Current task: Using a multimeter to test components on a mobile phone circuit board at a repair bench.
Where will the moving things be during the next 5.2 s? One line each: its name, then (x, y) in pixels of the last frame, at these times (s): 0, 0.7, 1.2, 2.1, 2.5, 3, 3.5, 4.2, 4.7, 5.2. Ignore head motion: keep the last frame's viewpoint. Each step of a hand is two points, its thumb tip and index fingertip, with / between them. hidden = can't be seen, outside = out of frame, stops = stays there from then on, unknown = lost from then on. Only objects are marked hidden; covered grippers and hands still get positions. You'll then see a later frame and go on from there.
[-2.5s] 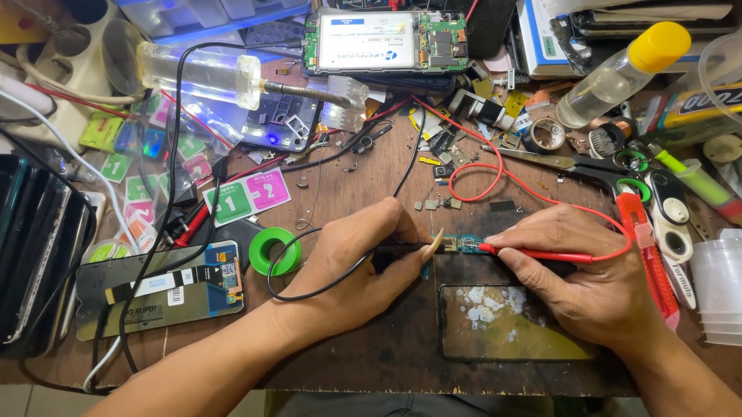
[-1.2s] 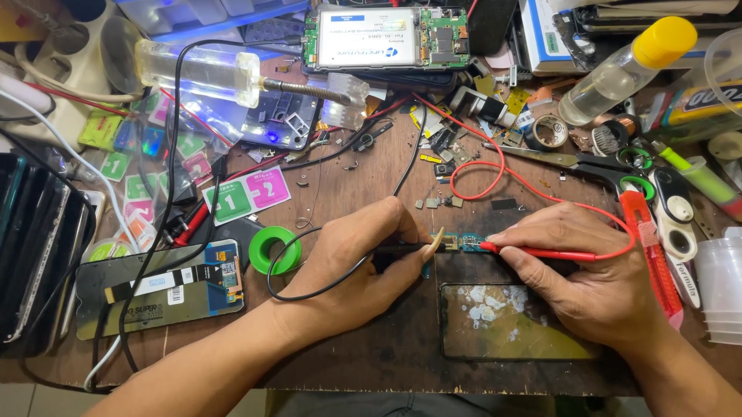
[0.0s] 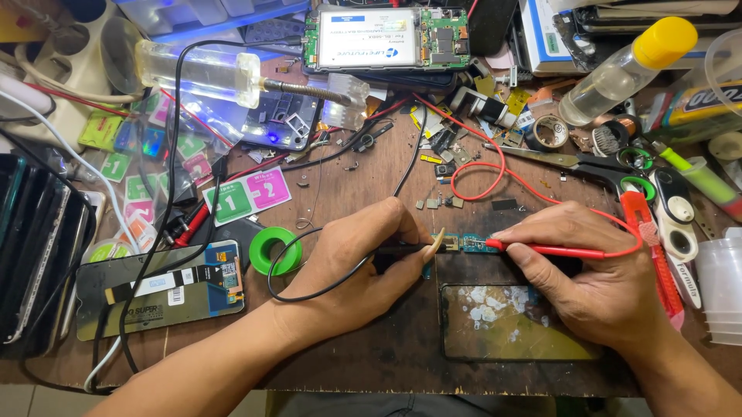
red multimeter probe: (545, 249) (545, 248) (545, 248) (548, 247) (570, 267) (588, 247) (586, 249) (572, 258) (580, 242) (564, 234)
black multimeter probe: (400, 248) (400, 248) (400, 248) (399, 249) (374, 216) (381, 232) (398, 237) (434, 234) (426, 231) (413, 230)
left hand: (432, 250)/(412, 250) (431, 251)/(412, 250) (430, 251)/(412, 250) (431, 251)/(412, 251) (402, 211)/(386, 210) (414, 233)/(400, 234) (416, 239)/(416, 232) (463, 234)/(458, 227) (457, 233)/(449, 229) (445, 232)/(432, 235)
right hand: (511, 247)/(499, 241) (511, 243)/(500, 238) (511, 243)/(499, 238) (515, 241)/(502, 238) (539, 254)/(526, 250) (563, 235)/(544, 226) (546, 241)/(539, 224) (550, 240)/(534, 229) (538, 244)/(535, 224) (528, 231)/(529, 218)

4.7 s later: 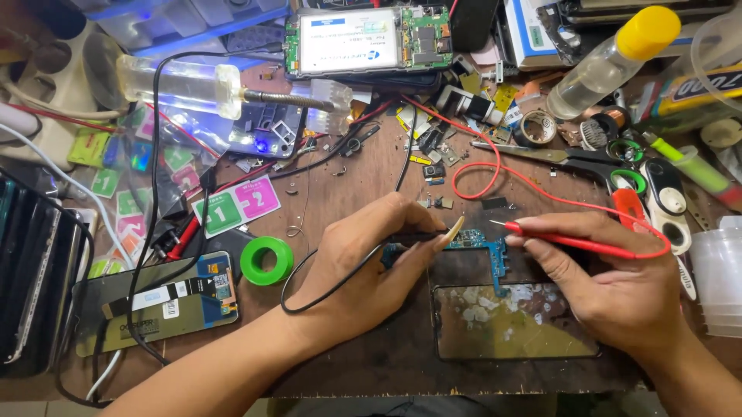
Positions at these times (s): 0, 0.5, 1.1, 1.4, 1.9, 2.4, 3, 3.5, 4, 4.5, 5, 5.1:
red multimeter probe: (568, 241) (552, 233) (546, 238) (542, 238) (542, 238) (543, 236) (543, 235) (546, 237) (545, 236) (544, 237) stops
left hand: (442, 238)/(434, 234) (431, 237)/(418, 240) (430, 247)/(416, 248) (431, 244)/(417, 245) stops
right hand: (527, 243)/(523, 223) (517, 231)/(518, 218) (510, 236)/(505, 236) (509, 238)/(501, 237) (508, 236)/(499, 236) (507, 233)/(498, 233) (509, 232)/(498, 235) (512, 233)/(502, 235) (511, 231)/(503, 235) (510, 232)/(501, 236) (504, 237)/(495, 237) (505, 237)/(496, 237)

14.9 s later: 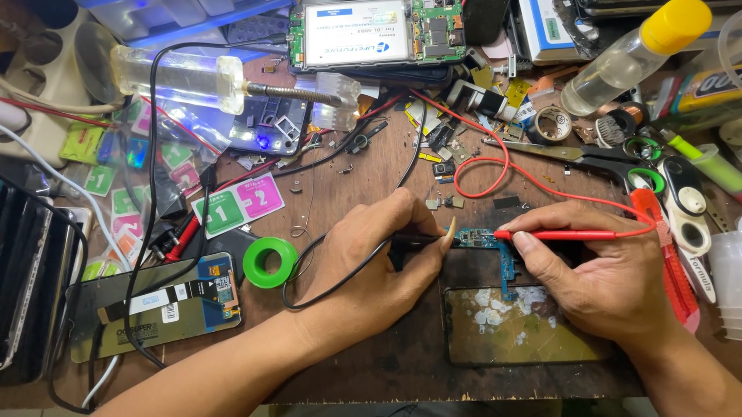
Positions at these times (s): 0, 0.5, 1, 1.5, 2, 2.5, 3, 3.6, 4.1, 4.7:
red multimeter probe: (555, 235) (550, 236) (546, 239) (542, 241) (541, 241) (549, 235) (542, 239) stops
right hand: (517, 232)/(507, 231) (513, 235)/(502, 229) (508, 241)/(498, 232) (505, 243)/(497, 235) (506, 243)/(497, 237) (512, 235)/(503, 230) (504, 241)/(495, 231) stops

